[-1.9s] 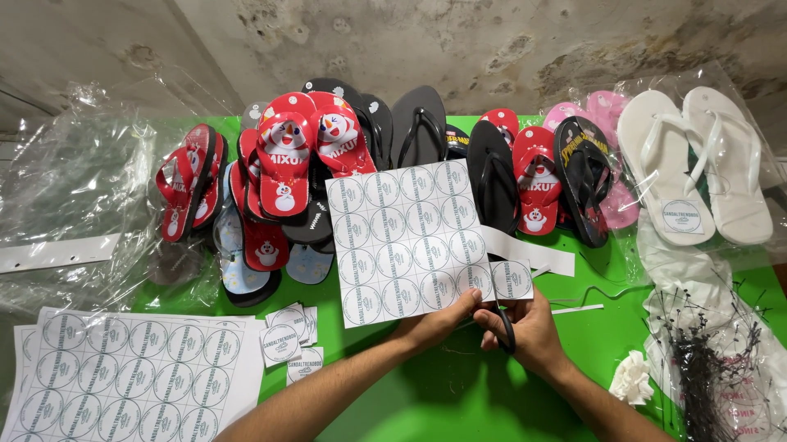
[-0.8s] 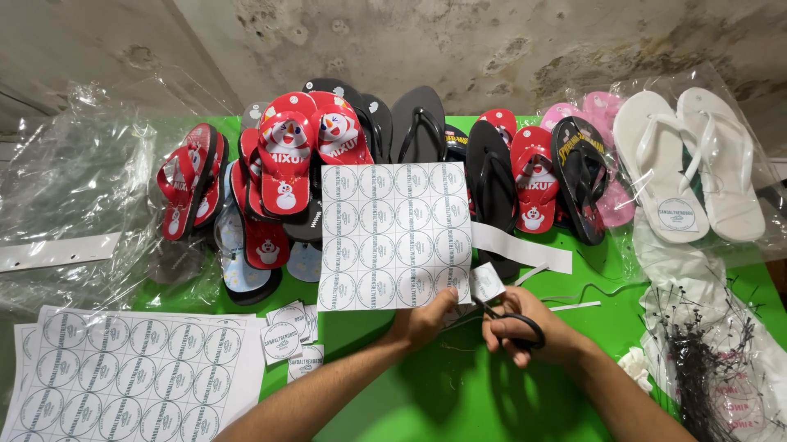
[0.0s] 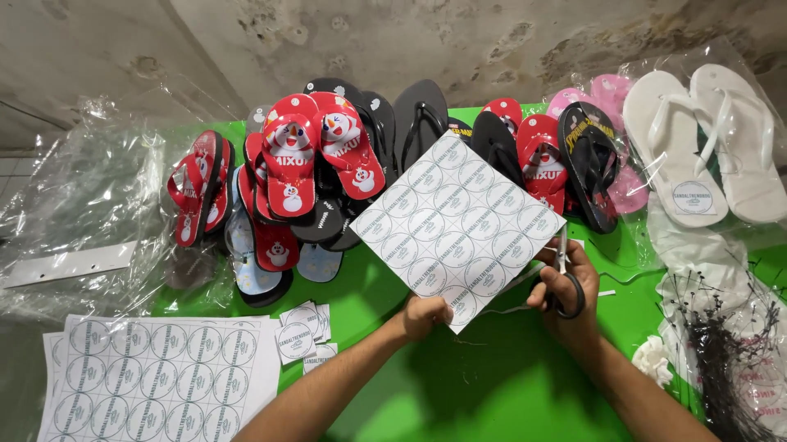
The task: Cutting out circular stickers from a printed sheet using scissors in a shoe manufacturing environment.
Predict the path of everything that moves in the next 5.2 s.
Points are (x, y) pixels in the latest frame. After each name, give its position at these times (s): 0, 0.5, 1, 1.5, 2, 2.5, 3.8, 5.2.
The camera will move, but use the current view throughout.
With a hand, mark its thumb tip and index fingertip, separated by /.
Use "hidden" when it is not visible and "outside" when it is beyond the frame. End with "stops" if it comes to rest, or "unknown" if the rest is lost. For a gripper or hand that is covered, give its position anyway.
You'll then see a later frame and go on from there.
printed sheet of round stickers: (457, 230) (476, 233) (488, 210) (483, 195) (478, 194) (481, 202) (489, 201) (488, 199)
black-handled scissors: (563, 273) (570, 272) (575, 260) (560, 276) (501, 321) (499, 316) stops
left hand: (450, 311)/(451, 317) (444, 315)/(437, 319) (462, 275)/(449, 272) (458, 254)/(452, 253) (462, 265)/(455, 247) (469, 266)/(454, 253) (474, 270)/(457, 255) (475, 275)/(461, 253)
right hand: (547, 269)/(551, 245) (550, 255)/(578, 240) (553, 247)/(581, 234) (537, 259)/(566, 245) (487, 341)/(481, 311) (476, 328)/(474, 298) (474, 323)/(478, 296) (475, 319)/(482, 286)

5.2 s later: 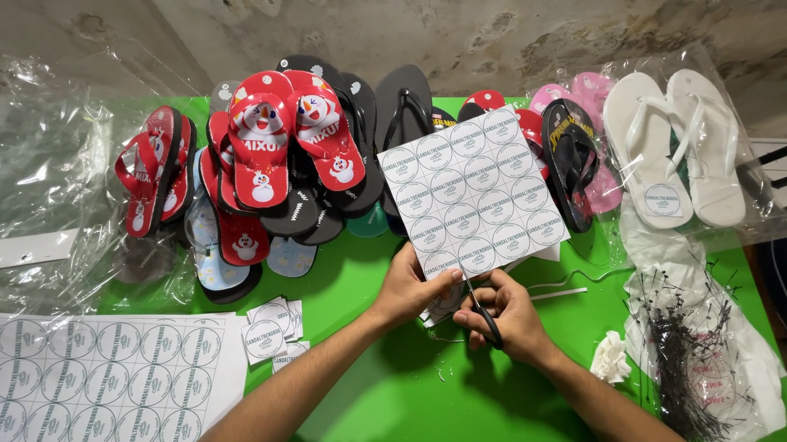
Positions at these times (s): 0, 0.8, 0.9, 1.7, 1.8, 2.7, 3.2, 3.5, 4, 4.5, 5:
printed sheet of round stickers: (472, 194) (474, 195) (473, 195) (477, 198) (477, 198) (480, 199) (482, 202) stops

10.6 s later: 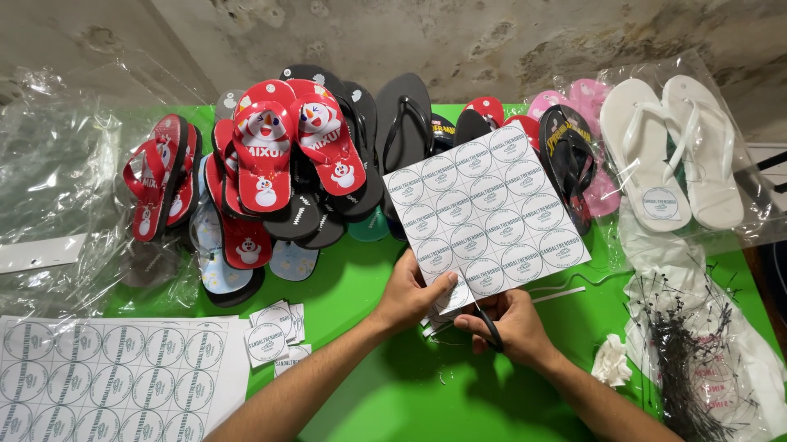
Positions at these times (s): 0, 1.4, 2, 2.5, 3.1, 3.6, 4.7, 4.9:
printed sheet of round stickers: (486, 215) (484, 215) (464, 213) (400, 190) (413, 205) (395, 202) (406, 215) (407, 218)
left hand: (453, 275)/(442, 249) (452, 275)/(442, 249) (434, 261)/(431, 256) (410, 250)/(398, 226) (442, 262)/(452, 287) (438, 257)/(448, 273) (451, 268)/(453, 300) (452, 271)/(453, 299)
right hand: (455, 321)/(461, 314) (455, 322)/(465, 321) (451, 337)/(466, 321) (454, 328)/(461, 287) (453, 326)/(459, 289) (454, 322)/(457, 284) (458, 322)/(463, 289) (458, 322)/(467, 290)

